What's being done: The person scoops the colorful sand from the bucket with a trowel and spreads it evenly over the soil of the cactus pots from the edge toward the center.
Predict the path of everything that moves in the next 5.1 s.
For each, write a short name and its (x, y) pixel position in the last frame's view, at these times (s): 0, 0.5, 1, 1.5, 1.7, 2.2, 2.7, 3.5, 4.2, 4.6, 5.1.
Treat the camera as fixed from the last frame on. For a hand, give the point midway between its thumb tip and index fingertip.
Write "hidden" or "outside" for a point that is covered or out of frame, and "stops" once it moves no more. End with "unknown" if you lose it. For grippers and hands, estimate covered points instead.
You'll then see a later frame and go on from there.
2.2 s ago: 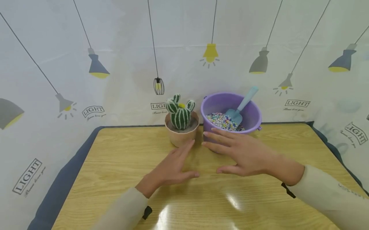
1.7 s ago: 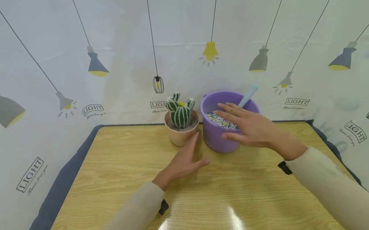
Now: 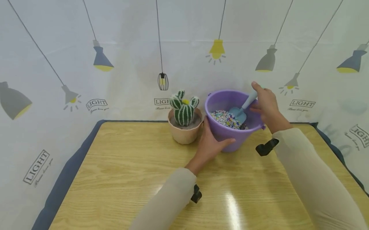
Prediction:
light blue plastic trowel: (243, 109) (242, 108) (241, 110) (242, 111) (241, 112) (239, 114) (239, 114) (237, 113) (236, 112) (236, 111) (238, 107)
right hand: (254, 86) (250, 87) (248, 90) (248, 93) (246, 95) (243, 95) (243, 95) (245, 95) (244, 95) (246, 94) (249, 92)

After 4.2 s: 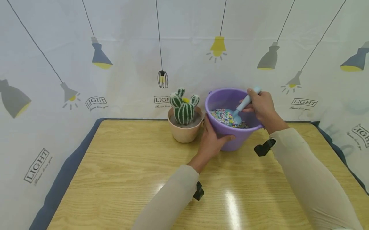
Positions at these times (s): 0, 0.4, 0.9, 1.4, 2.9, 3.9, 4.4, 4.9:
light blue plastic trowel: (237, 111) (237, 109) (238, 105) (240, 104) (250, 110) (245, 118) (241, 124) (236, 129)
left hand: (217, 124) (217, 124) (217, 123) (217, 123) (200, 128) (177, 121) (180, 120) (181, 119)
right hand: (245, 93) (247, 92) (250, 91) (255, 89) (272, 96) (270, 107) (266, 113) (260, 119)

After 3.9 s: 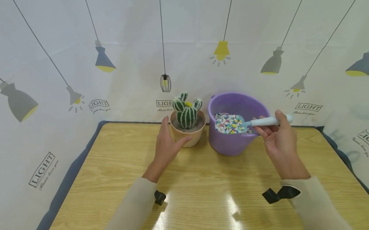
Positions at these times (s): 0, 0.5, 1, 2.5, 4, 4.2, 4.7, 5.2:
light blue plastic trowel: (249, 123) (245, 129) (239, 134) (226, 142) (223, 140) stops
cactus in a peach pot: (188, 124) (188, 124) (188, 124) (185, 136) (186, 141) stops
left hand: (180, 125) (182, 124) (184, 123) (182, 135) (181, 141) stops
right hand: (274, 112) (270, 118) (264, 124) (250, 133) (246, 130) stops

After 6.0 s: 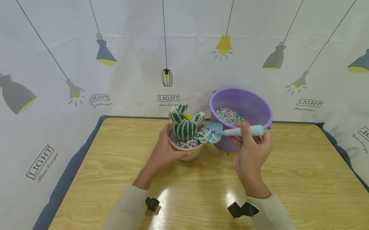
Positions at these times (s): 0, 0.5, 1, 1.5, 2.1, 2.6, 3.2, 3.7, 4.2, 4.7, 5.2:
light blue plastic trowel: (223, 132) (223, 131) (223, 129) (223, 128) (221, 125) (221, 124) (218, 122) (224, 118) (235, 109) (244, 99) (248, 96)
right hand: (244, 125) (244, 123) (242, 122) (240, 121) (237, 120) (235, 120) (231, 120) (243, 112) (257, 99) (267, 85) (269, 80)

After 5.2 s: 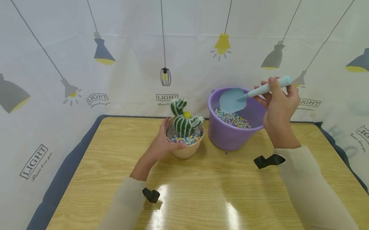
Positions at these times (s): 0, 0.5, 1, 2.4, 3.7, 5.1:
light blue plastic trowel: (247, 96) (249, 94) (247, 94) (237, 100) (241, 110) (242, 112)
right hand: (267, 80) (267, 77) (260, 78) (244, 87) (244, 90) (250, 90)

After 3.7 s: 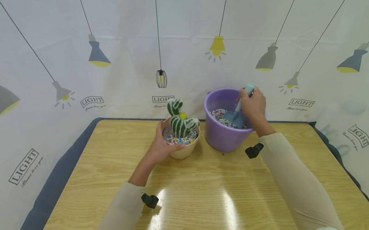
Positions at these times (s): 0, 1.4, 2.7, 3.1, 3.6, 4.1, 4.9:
light blue plastic trowel: (237, 111) (237, 113) (235, 114) (236, 112) (236, 110) (237, 107) (242, 102)
right hand: (240, 91) (245, 91) (247, 94) (248, 94) (251, 93) (254, 92) (263, 91)

